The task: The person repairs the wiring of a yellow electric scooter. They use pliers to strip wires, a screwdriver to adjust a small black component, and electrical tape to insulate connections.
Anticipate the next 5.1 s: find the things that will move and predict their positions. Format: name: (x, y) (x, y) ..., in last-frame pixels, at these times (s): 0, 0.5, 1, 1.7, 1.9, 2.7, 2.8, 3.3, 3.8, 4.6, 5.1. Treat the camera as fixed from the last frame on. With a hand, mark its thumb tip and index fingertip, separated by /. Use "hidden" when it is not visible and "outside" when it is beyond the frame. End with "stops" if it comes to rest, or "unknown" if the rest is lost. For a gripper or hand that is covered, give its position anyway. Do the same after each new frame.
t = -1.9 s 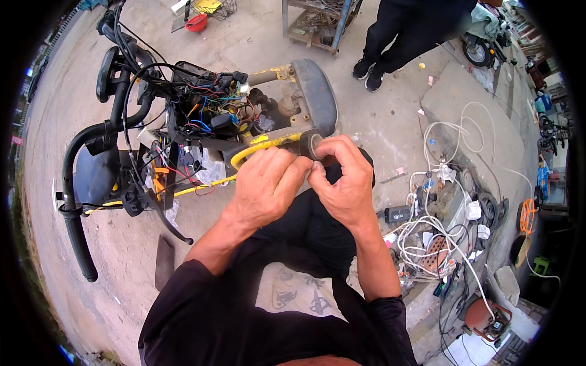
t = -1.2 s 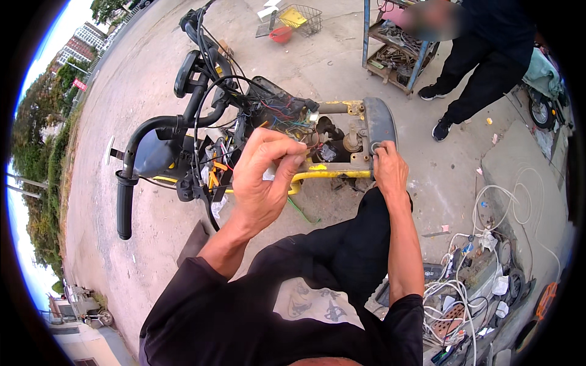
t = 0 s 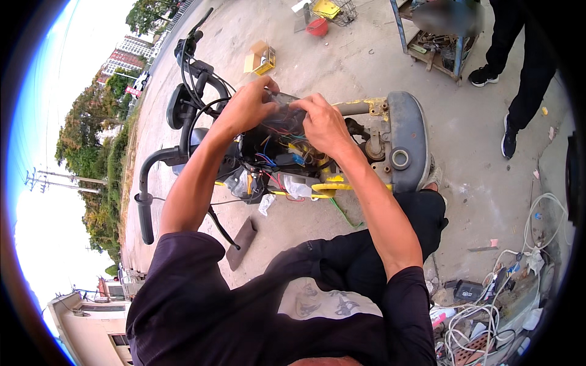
left hand: (271, 107)/(270, 94) (276, 111)/(272, 96) (276, 115)/(271, 100) (270, 98)/(272, 98) (269, 95)/(274, 96) (270, 109)/(280, 100) (271, 111)/(283, 99) (276, 115)/(284, 106) (277, 117)/(284, 103) (278, 116)/(277, 111) (276, 116)/(274, 116)
right hand: (302, 115)/(295, 106) (293, 120)/(290, 113) (289, 123)/(289, 114) (294, 116)/(294, 113) (294, 115)/(295, 113) (294, 115)/(293, 113) (294, 115)/(293, 113) (295, 115)/(293, 113) (285, 121)/(294, 117) (287, 118)/(290, 116) (290, 119)/(291, 115)

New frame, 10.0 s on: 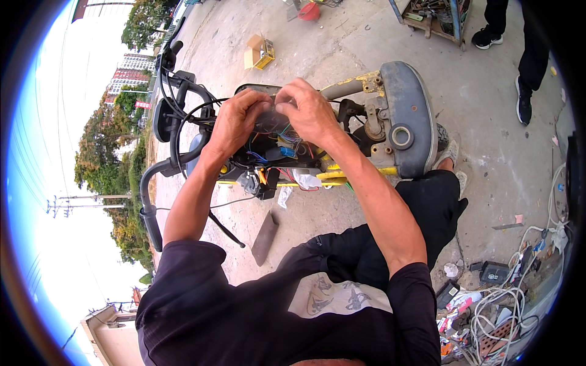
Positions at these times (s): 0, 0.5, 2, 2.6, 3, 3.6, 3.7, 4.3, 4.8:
bundle of colored wires with white connector: (273, 108) (271, 108) (275, 108) (285, 106) (287, 114) (288, 123) (289, 125) (283, 134) (287, 128)
left hand: (263, 104)/(264, 102) (263, 116)/(263, 109) (268, 105)/(264, 107) (259, 94)/(255, 98) (252, 111)/(247, 94) (259, 210)/(255, 199) (261, 214)/(258, 203) (306, 153)/(295, 146) (301, 143)/(297, 141)
right hand: (279, 107)/(280, 103) (280, 107)/(282, 102) (283, 102)/(282, 91) (314, 96)/(320, 85) (313, 115)/(317, 99) (316, 134)/(322, 105) (318, 137)/(322, 112) (320, 121)/(319, 113) (313, 124)/(315, 118)

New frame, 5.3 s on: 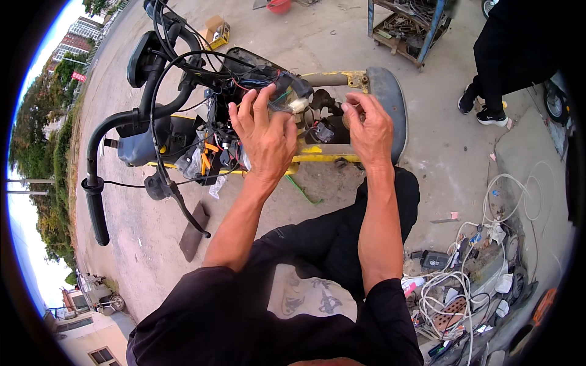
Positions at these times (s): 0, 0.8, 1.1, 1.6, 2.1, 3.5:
roll of black electrical tape: (383, 126) (383, 121) (363, 165) (355, 214) (348, 220) (341, 214)
bundle of colored wires with white connector: (287, 100) (285, 101) (274, 105) stops
left hand: (289, 120)/(286, 118) (296, 122)/(291, 117) (313, 176)/(314, 167) (340, 221)/(349, 204) (330, 224)/(335, 221) (324, 221)/(331, 217)
right hand: (353, 108)/(355, 99) (381, 134)/(386, 127) (359, 178)/(365, 166) (342, 222)/(357, 209) (334, 226)/(352, 217) (330, 224)/(344, 217)

